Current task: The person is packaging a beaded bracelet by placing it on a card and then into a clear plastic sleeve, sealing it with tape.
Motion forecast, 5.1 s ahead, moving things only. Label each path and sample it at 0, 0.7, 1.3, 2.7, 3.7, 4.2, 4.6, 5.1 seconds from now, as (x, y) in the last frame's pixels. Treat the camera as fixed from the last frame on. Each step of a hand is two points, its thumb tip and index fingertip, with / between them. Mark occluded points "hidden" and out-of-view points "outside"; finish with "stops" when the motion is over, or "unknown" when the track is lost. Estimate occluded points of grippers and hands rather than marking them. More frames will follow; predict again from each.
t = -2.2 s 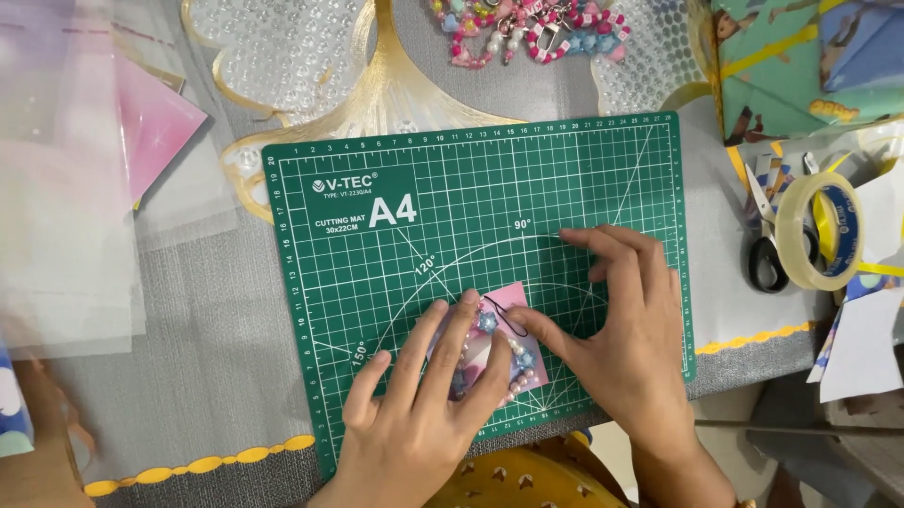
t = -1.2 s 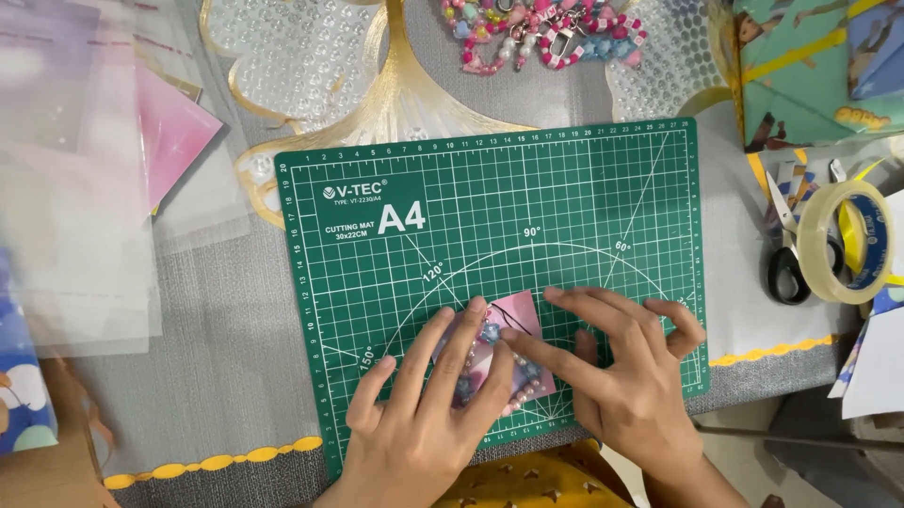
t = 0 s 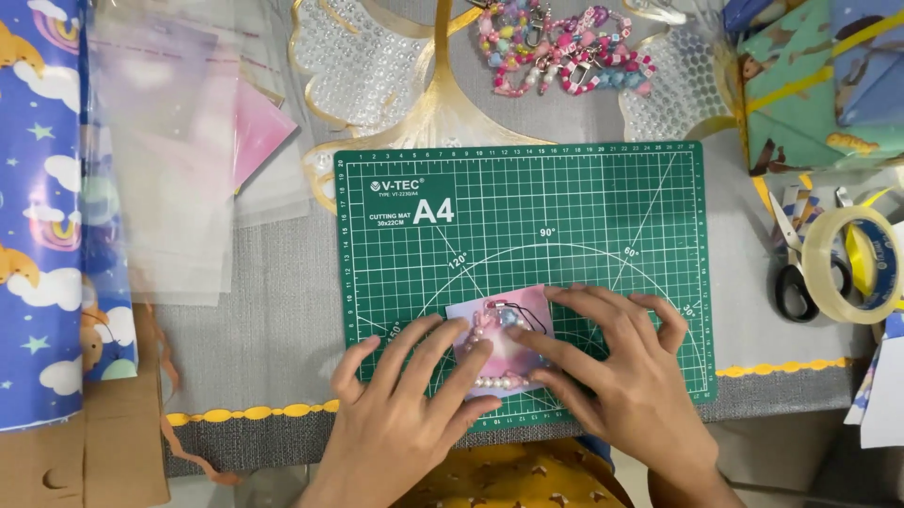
stack of clear plastic sleeves: (169, 169) (169, 169) (169, 169) (169, 169) (169, 169) (169, 169) (169, 169) (169, 122)
left hand: (503, 395)/(482, 348) (488, 422)/(474, 361) (311, 374)/(311, 373) outside/(574, 473) (494, 479)/(527, 425) unknown
right hand: (534, 367)/(519, 331) (577, 357)/(554, 360) (607, 377)/(630, 411) (682, 306)/(646, 305) (590, 368)/(575, 357) (585, 419)/(565, 403) (671, 373)/(672, 357) (610, 415)/(601, 400)

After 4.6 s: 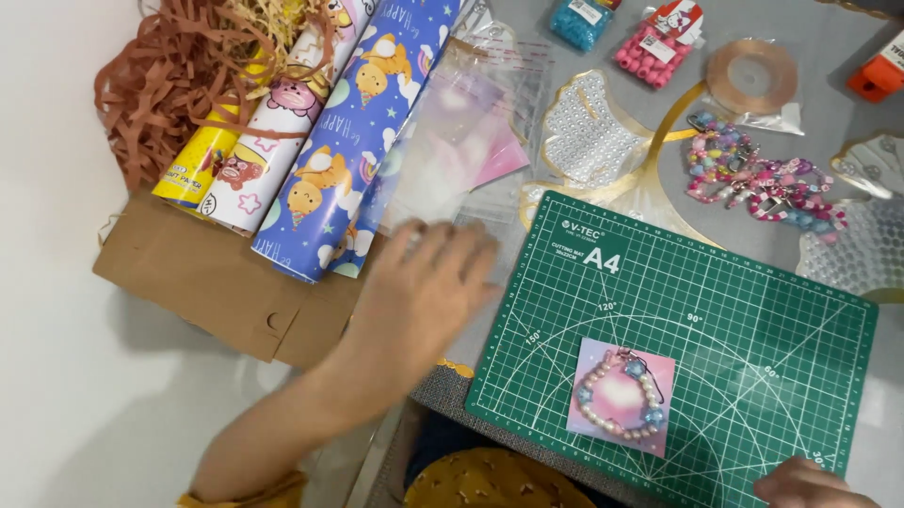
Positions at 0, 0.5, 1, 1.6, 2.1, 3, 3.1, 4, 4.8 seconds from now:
clear plastic sleeve: hidden hidden hidden (424, 193) (425, 204) outside outside (455, 136) (440, 151)
stack of clear plastic sleeves: (446, 152) (461, 125) (459, 134) (448, 156) (449, 167) (442, 154) (439, 154) (444, 170) (444, 170)
left hand: (500, 289)/(495, 252) (431, 183)/(420, 180) (456, 165)/(402, 157) (442, 145)/(425, 143) (434, 138)/(426, 126) outside outside (459, 85)/(462, 53) (414, 171)/(399, 173)
right hand: outside (703, 505)/(699, 485) (704, 507)/(686, 480) (660, 471)/(663, 447) (464, 204)/(444, 178) (435, 183)/(418, 138) (434, 182)/(417, 138) (462, 70)/(458, 83) (505, 133)/(479, 129)

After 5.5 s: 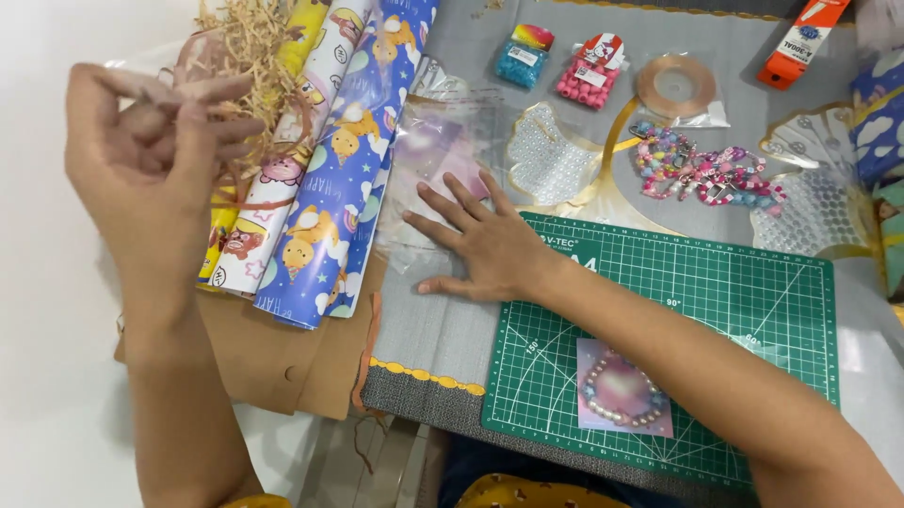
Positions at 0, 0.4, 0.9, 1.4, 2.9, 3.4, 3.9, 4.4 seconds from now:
pearl bracelet with blue star beads: (623, 389) (623, 389) (627, 388) (645, 405) (764, 375) stops
pink and lilac backing card: (623, 389) (623, 389) (628, 388) (641, 402) (766, 374) stops
clear plastic sleeve: (205, 120) (413, 245) (525, 299) (722, 311) (578, 333) (553, 373) (558, 353) (579, 335)
left hand: (199, 101)/(167, 111) (342, 283)/(330, 271) (445, 326)/(464, 312) (666, 263)/(715, 265) (576, 378)/(606, 338) (641, 472)/(658, 421) (625, 448)/(628, 431) (651, 421)/(625, 366)
right hand: (421, 292)/(401, 213) (495, 178)/(438, 182) (621, 374)/(594, 321) (638, 432)/(627, 376) (613, 453)/(613, 420) (688, 440)/(682, 427) (638, 483)/(662, 398) (673, 382)/(673, 372)

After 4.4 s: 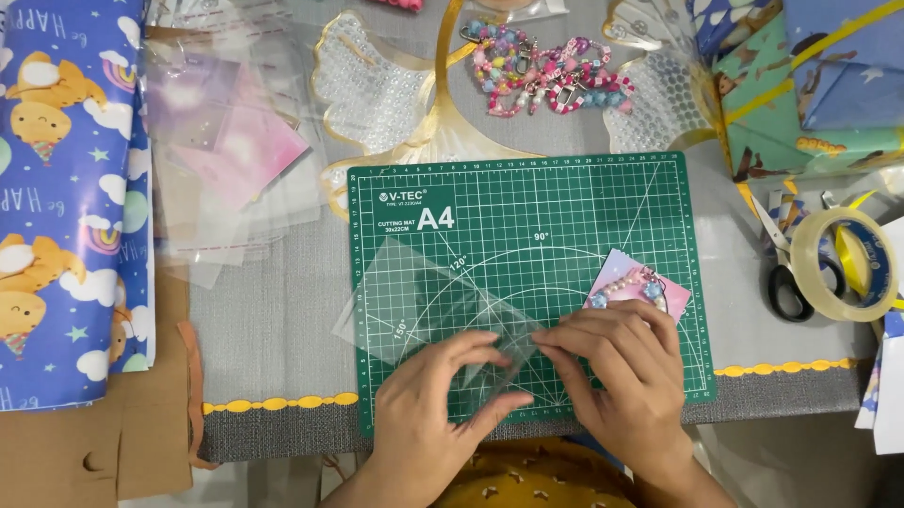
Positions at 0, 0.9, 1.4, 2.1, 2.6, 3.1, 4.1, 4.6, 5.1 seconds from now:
pearl bracelet with blue star beads: (631, 289) (631, 289) (631, 289) (621, 338) (622, 338) (580, 382) (572, 356) (576, 359) (569, 353)
pink and lilac backing card: (636, 289) (636, 289) (636, 289) (621, 337) (622, 338) (582, 381) (576, 358) (583, 360) (574, 357)
clear plastic sleeve: (435, 317) (429, 312) (436, 316) (436, 304) (444, 301) (441, 301) (432, 294) (439, 301) (437, 301)
left hand: (527, 394)/(490, 341) (481, 361)/(485, 348) (509, 366)/(503, 359) (502, 353)/(499, 349) (505, 360)/(500, 358) stops
right hand: (543, 343)/(541, 332) (529, 394)/(500, 369) (727, 313)/(714, 285) (664, 404)/(674, 354) (609, 409)/(659, 304) (572, 442)/(628, 372) (618, 401)/(630, 374) (616, 331)/(610, 295) (609, 332)/(618, 308)

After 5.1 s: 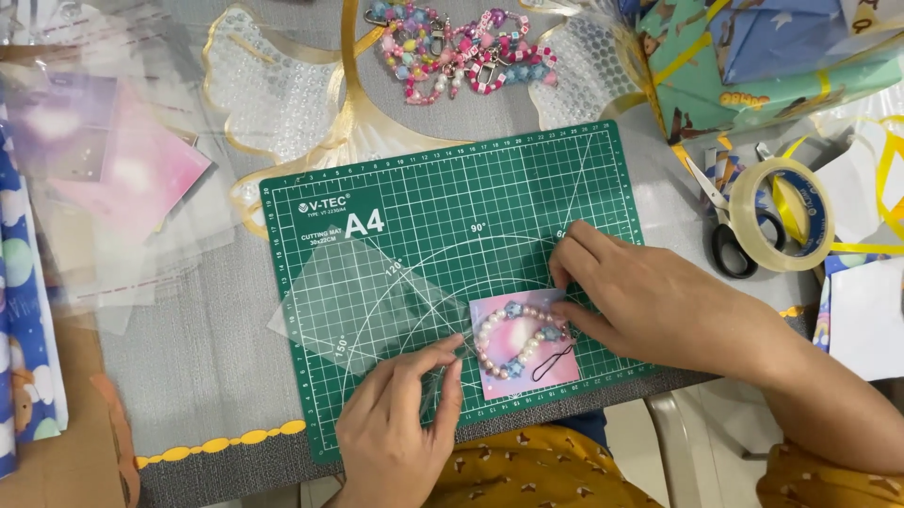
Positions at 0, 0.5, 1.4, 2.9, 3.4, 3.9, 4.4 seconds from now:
pearl bracelet with blue star beads: (518, 340) (512, 354) (532, 340) (498, 327) (448, 321) (427, 322) (412, 324)
pink and lilac backing card: (524, 344) (517, 353) (537, 340) (502, 331) (452, 322) (433, 324) (422, 324)
clear plastic sleeve: (370, 308) (370, 317) (371, 322) (367, 306) (397, 311) (399, 316) (406, 329)
left hand: (456, 362)/(450, 355) (460, 365)/(451, 359) (448, 358)/(444, 353) (472, 372)/(465, 339) (511, 357)/(507, 329) (506, 364)/(504, 335) (513, 400)/(488, 346)
right hand: (558, 312)/(565, 286) (558, 321)/(542, 278) (591, 311)/(560, 290) (551, 299)/(521, 280) (513, 288)/(486, 263) (527, 378)/(510, 347) (522, 385)/(507, 336)

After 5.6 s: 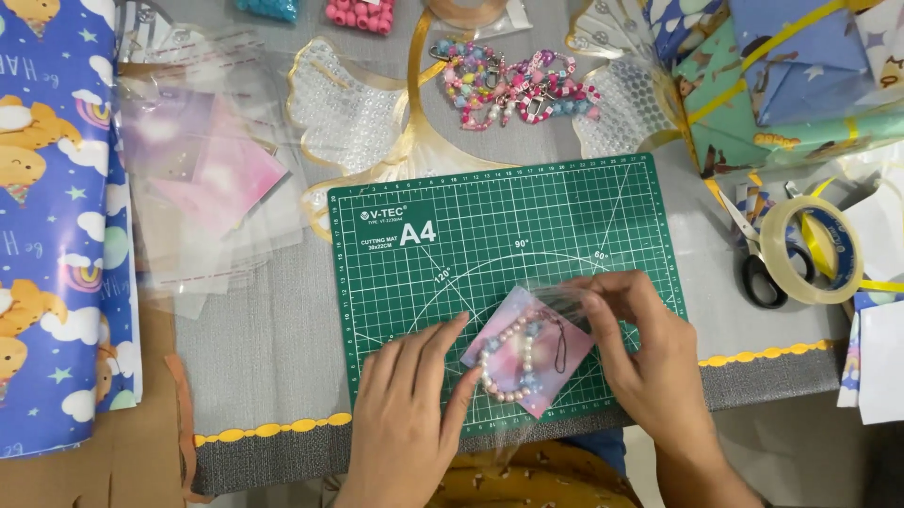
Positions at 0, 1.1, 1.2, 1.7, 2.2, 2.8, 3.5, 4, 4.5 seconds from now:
pearl bracelet with blue star beads: (518, 357) (515, 371) (515, 374) (511, 382) (500, 398) (510, 397) (521, 392) (512, 386) (515, 387)
pink and lilac backing card: (527, 351) (526, 346) (526, 349) (526, 358) (519, 375) (534, 364) (554, 344) (536, 351) (538, 349)
clear plastic sleeve: (516, 364) (519, 368) (519, 369) (521, 371) (515, 380) (530, 368) (556, 333) (547, 340) (548, 341)
left hand: (479, 374)/(463, 318) (471, 366)/(488, 317) (477, 365)/(488, 314) (470, 362)/(476, 317) (488, 366)/(483, 318) (486, 356)/(476, 299) (600, 368)/(595, 340) unknown
right hand: (589, 306)/(588, 298) (564, 312)/(560, 300) (568, 307)/(563, 297) (567, 313)/(562, 306) (561, 313)/(570, 318) (585, 300)/(586, 292) (615, 279)/(622, 277) (588, 283)/(606, 272) (592, 292)/(601, 283)

